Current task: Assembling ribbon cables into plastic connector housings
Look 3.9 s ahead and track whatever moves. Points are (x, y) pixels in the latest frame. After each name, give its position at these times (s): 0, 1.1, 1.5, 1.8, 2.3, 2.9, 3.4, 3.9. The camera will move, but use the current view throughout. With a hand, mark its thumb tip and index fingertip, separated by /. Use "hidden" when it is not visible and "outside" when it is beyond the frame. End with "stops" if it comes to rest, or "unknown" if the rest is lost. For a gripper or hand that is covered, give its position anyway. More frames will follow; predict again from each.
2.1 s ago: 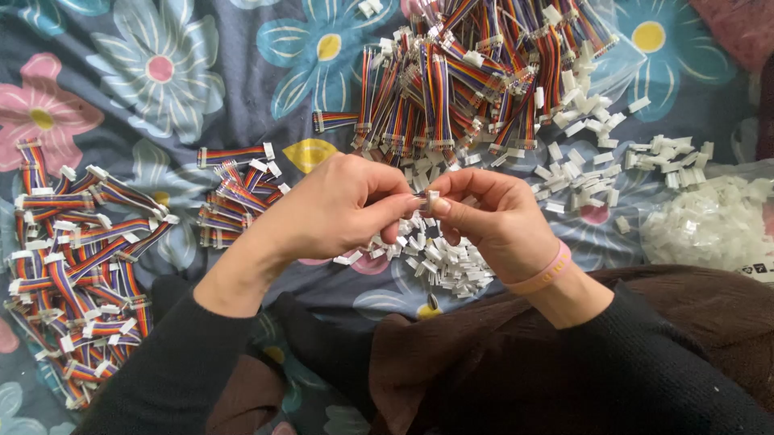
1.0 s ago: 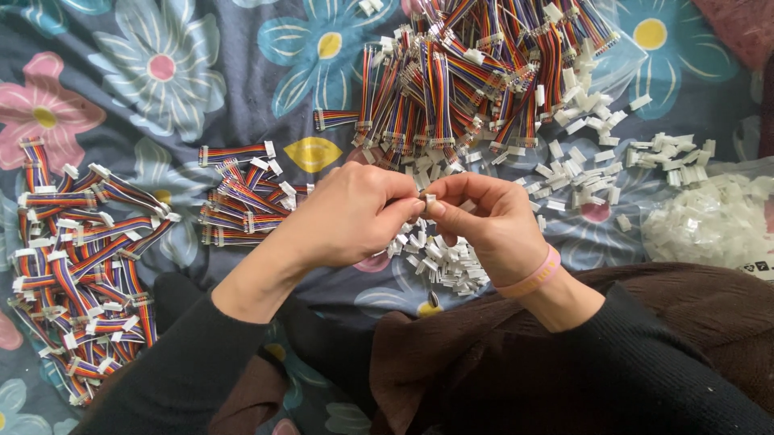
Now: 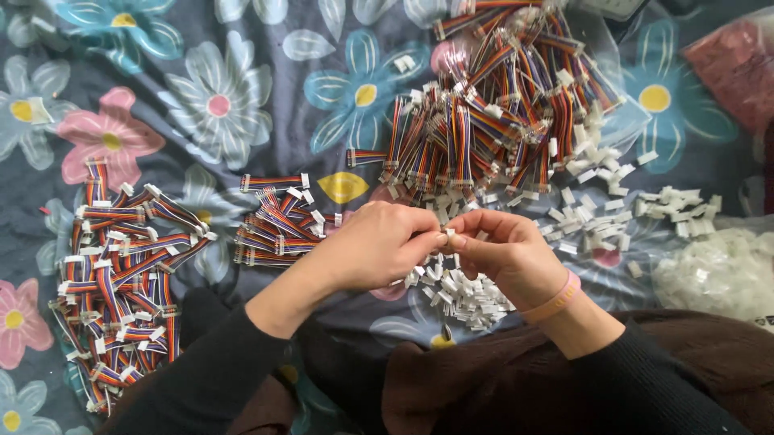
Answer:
multicolored ribbon cable: (440, 234) (277, 157) stops
white connector housing: (450, 233) (296, 136) stops
multicolored ribbon cable: hidden hidden hidden hidden hidden (387, 154) (401, 162) (434, 191)
handful of white connector housings: hidden hidden hidden hidden hidden hidden (415, 256) (461, 250)
small heap of ribbon cables: (278, 227) (237, 220) (241, 236) stops
left hand: (437, 237)/(424, 254) (311, 238)/(294, 211) (413, 267)/(409, 228) (376, 299)/(373, 228) (395, 188)/(384, 176) (361, 139)/(360, 146) (377, 137)/(376, 147) (427, 199)/(443, 183)
right hand: (453, 240)/(451, 233) (460, 214)/(451, 216) (457, 225)/(450, 218) (452, 232)/(449, 225) (416, 251)/(417, 227) (416, 260)/(423, 250) (410, 272)/(409, 260) (470, 205)/(431, 214)

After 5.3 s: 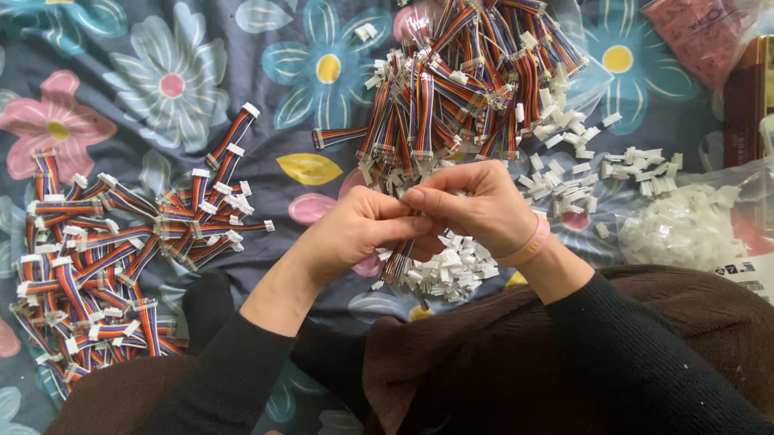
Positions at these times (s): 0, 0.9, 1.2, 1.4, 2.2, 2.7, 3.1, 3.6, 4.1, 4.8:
multicolored ribbon cable: (402, 248) (404, 214) (400, 211) (401, 214) (420, 201) (421, 199) (416, 204) (372, 224) (368, 226) (389, 212)
white connector housing: hidden hidden hidden (433, 172) (435, 195) (433, 192) (432, 203) (418, 204) (418, 204) (411, 203)
handful of white connector housings: hidden (472, 197) (473, 195) (467, 196) (459, 208) (463, 209) (469, 213) (468, 214) (467, 215) (457, 196)
left hand: (430, 226)/(440, 221) (420, 180)/(433, 185) (413, 178)/(422, 186) (418, 177)/(425, 185) (431, 211)/(435, 219) (428, 210)/(436, 214) (423, 214)/(428, 222) (402, 226)/(399, 240) (402, 225)/(399, 239) (397, 222)/(400, 230)
right hand: (410, 197)/(412, 202) (459, 175)/(427, 151) (450, 168)/(430, 145) (444, 163)/(431, 153) (431, 179)/(426, 169) (429, 184)/(421, 170) (428, 215)/(420, 200) (430, 211)/(420, 198) (427, 211)/(415, 196) (417, 212)/(411, 198)

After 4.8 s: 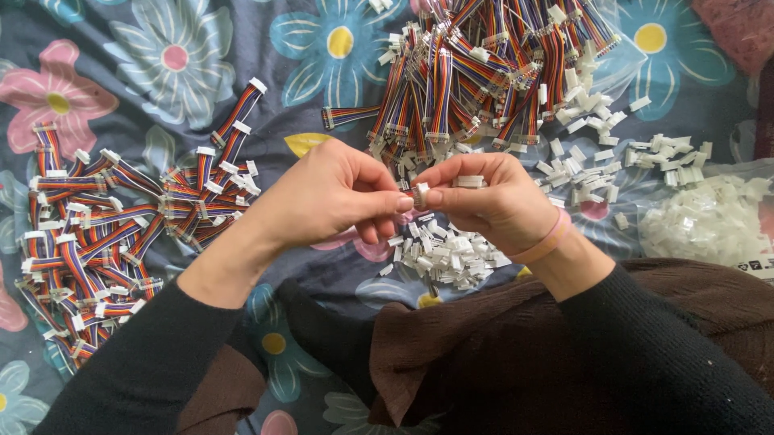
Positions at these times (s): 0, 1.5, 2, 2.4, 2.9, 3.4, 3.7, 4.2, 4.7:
multicolored ribbon cable: (399, 199) (403, 197) (245, 180) stops
white connector housing: (422, 191) (414, 192) (370, 186) (334, 180) (288, 173) stops
multicolored ribbon cable: hidden hidden hidden (395, 138) (397, 146) (392, 171) (409, 215) (417, 178) (421, 182)
handful of white connector housings: (469, 184) (458, 194) hidden hidden hidden hidden hidden hidden (469, 201)
left hand: (406, 210)/(409, 219) (404, 197)/(394, 228) (350, 143)/(338, 143) (407, 174)/(372, 171) (430, 186)/(430, 210) (407, 140)/(420, 143) (441, 199)/(447, 207) (437, 188)/(441, 195) (426, 187)/(428, 203)
right hand: (426, 200)/(421, 185) (413, 203)/(414, 193) (426, 165)/(414, 181) (410, 177)/(399, 197) (409, 201)/(409, 202) (406, 210)/(404, 210) (430, 163)/(431, 190) (435, 159)/(425, 168) (440, 167)/(429, 155)

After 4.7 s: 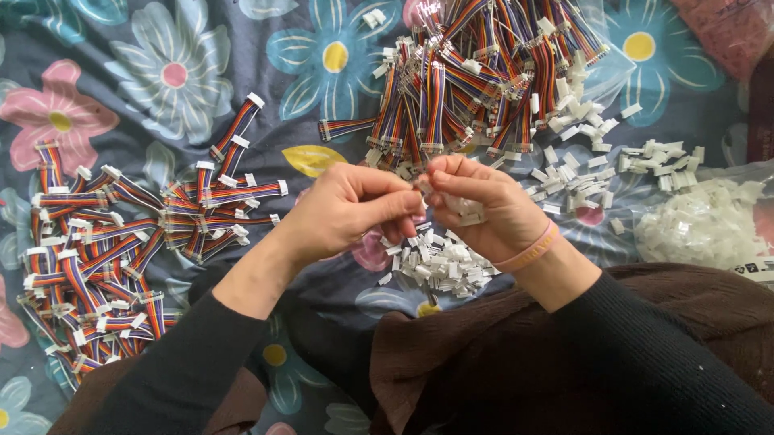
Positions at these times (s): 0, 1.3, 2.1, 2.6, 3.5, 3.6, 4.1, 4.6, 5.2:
multicolored ribbon cable: (417, 193) (421, 219) (378, 228) (378, 229) (382, 226) (384, 227) (392, 221) (391, 223) (408, 212)
white connector housing: (424, 184) (418, 208) (425, 206) (424, 204) stops
handful of white connector housings: (466, 210) (463, 202) (482, 222) (482, 224) (482, 224) (485, 225) (483, 221) (469, 198) (462, 203)
left hand: (421, 198)/(424, 214) (423, 231)/(429, 241) (414, 226)/(412, 242) (412, 227)/(409, 240) (413, 226)/(411, 235) stops
right hand: (436, 177)/(425, 166) (427, 218)/(420, 207) (436, 212)/(424, 201) (436, 209)/(425, 196) (431, 213)/(421, 198) (433, 211)/(424, 199) (433, 211)/(425, 201) (428, 216)/(424, 205) (423, 213)/(421, 202)

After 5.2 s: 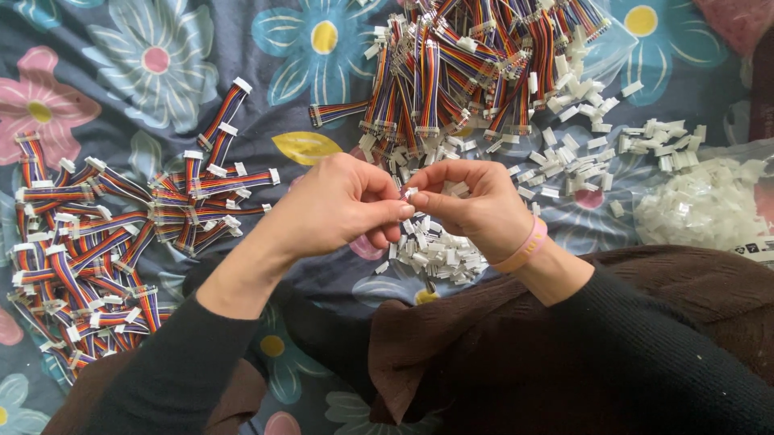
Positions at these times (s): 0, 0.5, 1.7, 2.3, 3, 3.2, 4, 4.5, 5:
handful of white connector housings: (456, 190) (461, 179) (473, 211) (469, 209) (461, 180) (460, 180) (458, 181) stops
left hand: (407, 216)/(409, 227) (401, 190)/(407, 207) (404, 194)/(401, 215) (402, 187)/(391, 211) (401, 178)/(394, 195) (396, 173)/(385, 190) (393, 181)/(391, 189) (395, 186)/(386, 192) (400, 184)/(382, 188)

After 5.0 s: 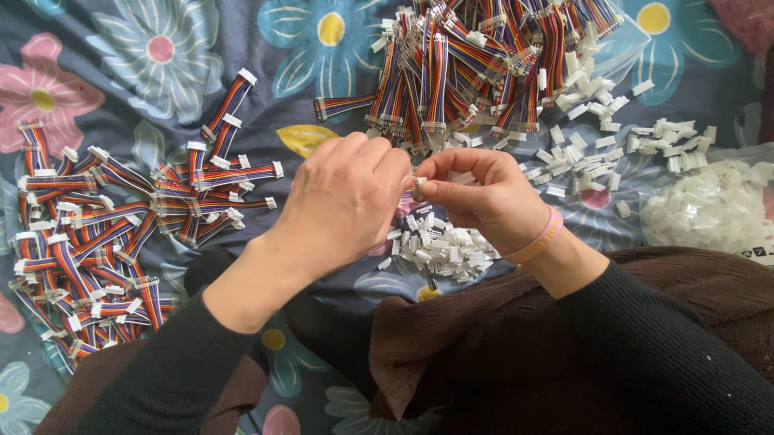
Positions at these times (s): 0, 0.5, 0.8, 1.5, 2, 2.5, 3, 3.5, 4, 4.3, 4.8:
multicolored ribbon cable: (408, 187) (405, 187) (409, 187) (403, 194) (408, 193) (416, 181) (427, 183) (412, 172) stops
white connector housing: (420, 184) (424, 179) (425, 178) (414, 191) (417, 190) (431, 163) (430, 166) (428, 168) (426, 169) stops
handful of white connector housings: (461, 179) (470, 194) (469, 194) (454, 187) (458, 191) (470, 202) (475, 204) (470, 193) (470, 193) (468, 192) (461, 177)
left hand: (407, 178)/(388, 182) (406, 178)/(387, 205) (409, 181)/(396, 203) (396, 206)/(396, 232) (403, 195)/(399, 216) (422, 203)/(421, 168) (428, 187)/(422, 176) (409, 188)/(395, 185) (411, 190)/(392, 189) (410, 192)/(392, 187) (411, 190)/(400, 181)
right hand: (420, 187)/(421, 184) (426, 184)/(424, 177) (427, 182)/(425, 177) (415, 197)/(413, 185) (414, 195)/(414, 185) (431, 172)/(429, 165) (434, 172)/(430, 170) (431, 172)/(426, 166) (429, 174)/(426, 167) stops

